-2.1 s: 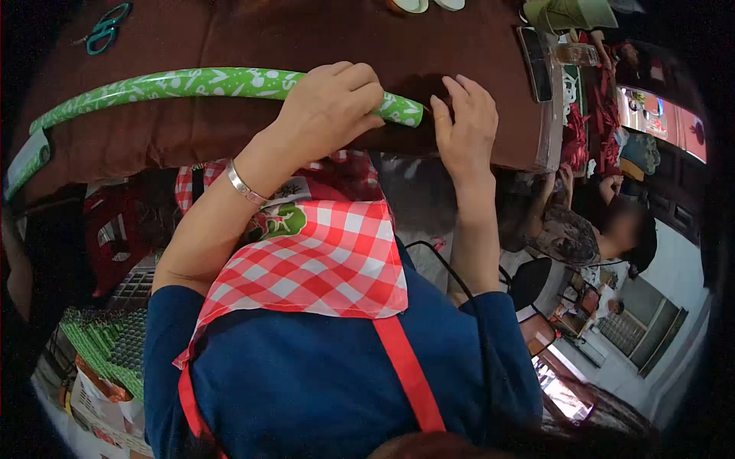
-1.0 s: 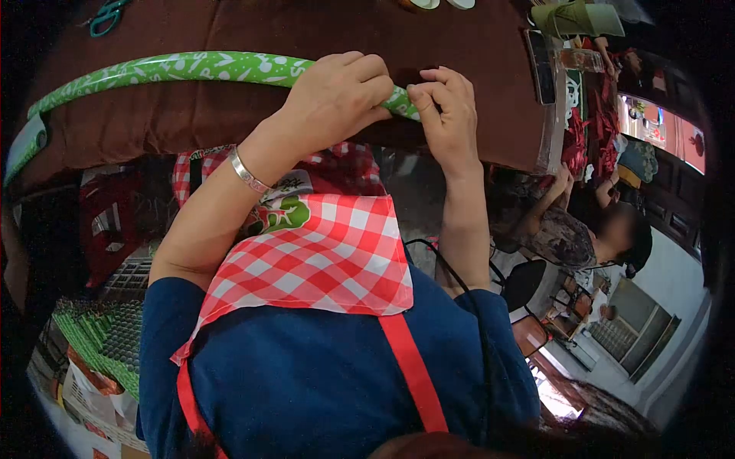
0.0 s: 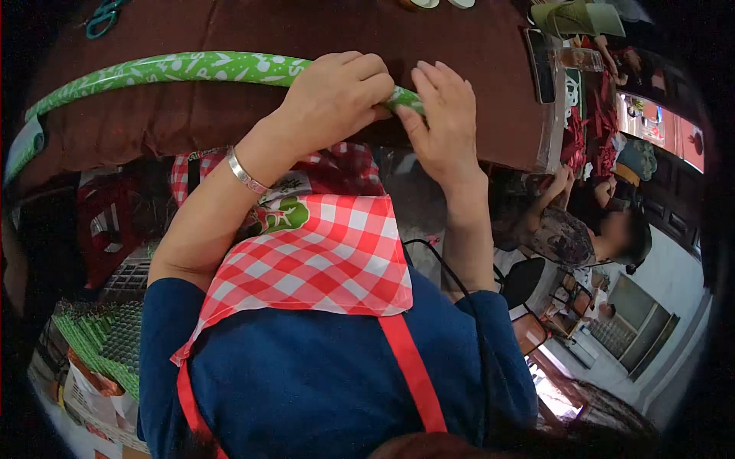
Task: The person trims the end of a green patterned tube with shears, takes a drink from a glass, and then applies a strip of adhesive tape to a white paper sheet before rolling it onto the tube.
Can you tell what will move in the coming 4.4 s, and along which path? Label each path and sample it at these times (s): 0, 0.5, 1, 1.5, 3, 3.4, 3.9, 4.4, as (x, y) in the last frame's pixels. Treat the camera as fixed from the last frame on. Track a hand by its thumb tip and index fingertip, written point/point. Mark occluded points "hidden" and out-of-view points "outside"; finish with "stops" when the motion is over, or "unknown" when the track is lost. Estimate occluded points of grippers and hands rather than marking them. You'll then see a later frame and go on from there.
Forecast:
green patterned paper roll: (207, 65) (212, 67) (197, 60) (282, 61) outside hidden hidden outside
green patterned paper roll: hidden hidden hidden hidden hidden hidden (207, 420) (166, 367)
left hand: (379, 112)/(378, 94) (250, 82)/(269, 52) (104, 90)/(88, 70) (237, 67)/(229, 52) (27, 237)/(28, 247) (131, 346)/(130, 347) (200, 392)/(188, 390) (130, 264)/(123, 264)
right hand: (399, 105)/(413, 75) (405, 105)/(409, 80) (410, 100)/(437, 63) (331, 93)/(332, 41) outside outside outside (235, 192)/(200, 194)

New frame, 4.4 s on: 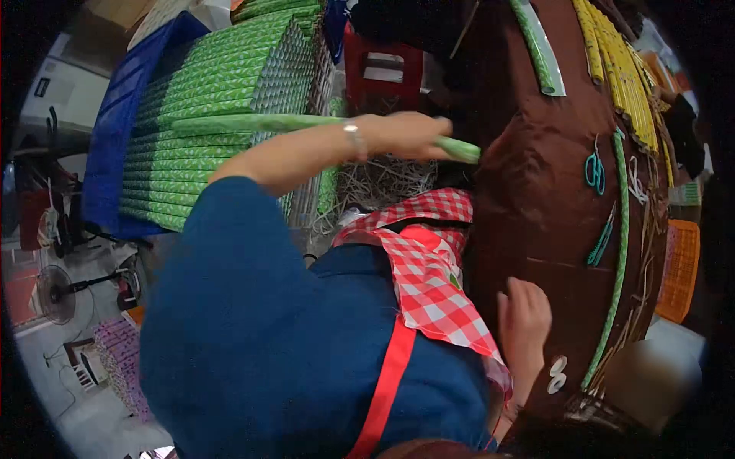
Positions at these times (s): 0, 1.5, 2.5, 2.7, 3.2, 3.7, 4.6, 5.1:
green patterned paper roll: (301, 124) (575, 272) (535, 317) (533, 320) (536, 311) (531, 332) (529, 328) (520, 359)
left hand: (444, 160)/(436, 142) (555, 312)/(562, 309) (532, 301)/(549, 295) (532, 299)/(548, 292) (533, 298)/(551, 290) (535, 295)/(550, 293) (546, 366)/(563, 363) (556, 385)/(557, 380)
right hand: (503, 298)/(512, 280) (524, 385)/(543, 383) (516, 352)/(526, 364) (514, 360)/(523, 369) (516, 363)/(526, 370) (519, 365)/(523, 373) (523, 367)/(530, 374) (547, 374)/(563, 394)

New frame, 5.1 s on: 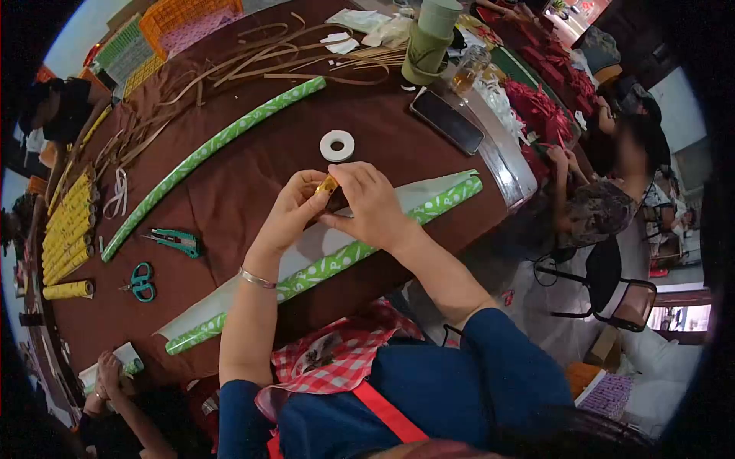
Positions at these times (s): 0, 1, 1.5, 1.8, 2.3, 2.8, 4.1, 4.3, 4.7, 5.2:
gold lid with white lining: (328, 186) (391, 95) stops
clear glass jar: (469, 69) (469, 69) (473, 68) (475, 66) (561, 177) (656, 248) hidden (649, 386) (651, 265) (605, 255)
left hand: (328, 194)/(327, 178) (347, 214)/(341, 197) (346, 214)/(339, 195) (348, 218)/(341, 200) (337, 209)/(334, 194) (330, 202)/(330, 189) (337, 200)/(335, 192) stops
right hand: (327, 214)/(333, 170) (435, 77)/(460, 68) (455, 66)/(481, 68) (456, 75)/(485, 59) (509, 165)/(579, 120) (581, 233)/(701, 218) unknown

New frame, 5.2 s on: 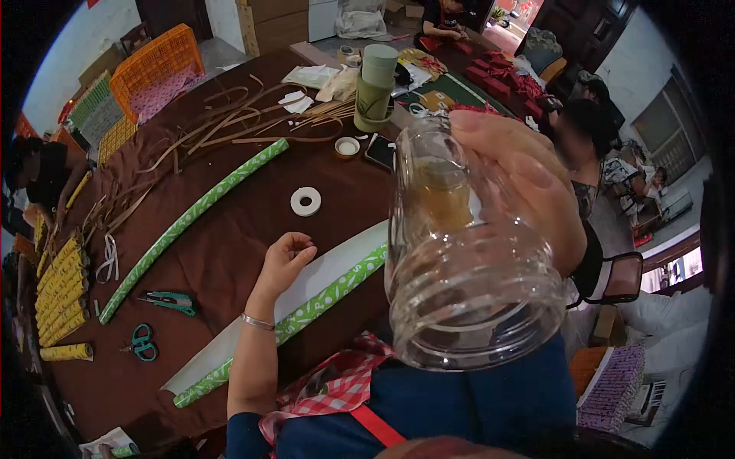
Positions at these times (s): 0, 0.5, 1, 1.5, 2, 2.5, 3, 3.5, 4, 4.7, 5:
gold lid with white lining: (347, 147) (347, 147) (347, 147) (347, 147) (347, 147) (347, 147) (347, 147) (347, 147) (347, 147) (405, 106) (435, 81)
clear glass jar: (462, 247) (464, 292) (495, 286) (593, 335) (518, 267) (453, 54) (419, 110) stops
right hand: (436, 239)/(491, 164) (399, 285)/(632, 276) unknown

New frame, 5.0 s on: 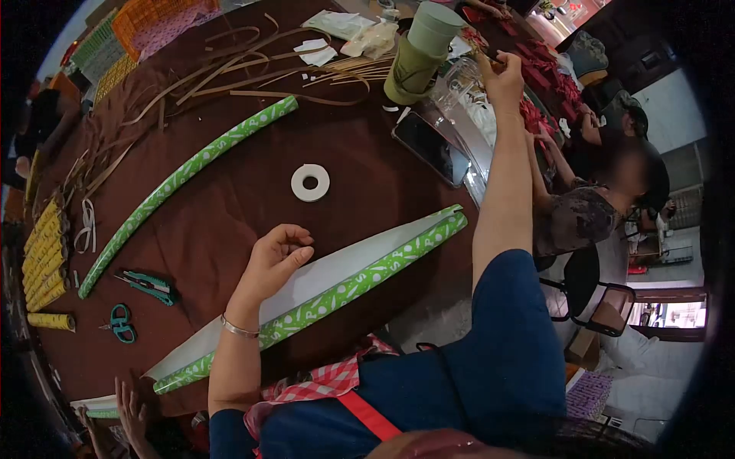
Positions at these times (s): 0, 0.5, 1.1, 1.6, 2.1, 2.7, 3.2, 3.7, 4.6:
gold lid with white lining: (493, 64) (473, 59) (475, 68) hidden hidden hidden hidden hidden hidden
white tape roll: (310, 182) (310, 182) (310, 182) (310, 182) (300, 204) (301, 234) (343, 274) (348, 267) (355, 268)
left hand: (310, 251)/(308, 236) (309, 251)/(307, 236) (311, 249)/(308, 234) (313, 248)/(309, 237) (313, 248)/(306, 235) (314, 253)/(297, 231) (340, 305)/(345, 291) (346, 286)/(348, 269) (356, 291)/(354, 270)
right hand: (476, 57)/(496, 56) (457, 62)/(478, 60) (459, 69)/(481, 64) (343, 164)/(343, 158) (304, 198)/(313, 182) (307, 250)/(319, 229) (355, 280)/(361, 271) (383, 271)/(389, 264) (390, 253)/(392, 249)

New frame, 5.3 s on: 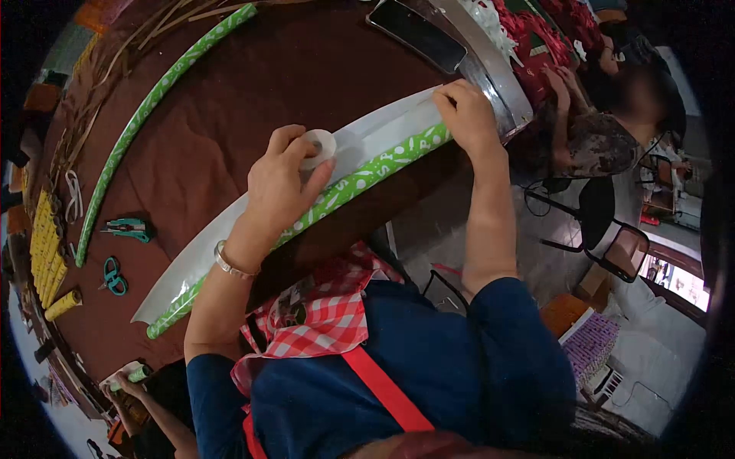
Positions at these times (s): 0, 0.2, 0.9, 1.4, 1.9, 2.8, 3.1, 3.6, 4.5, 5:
white tape roll: (315, 149) (309, 143) (309, 135) (307, 134) stops

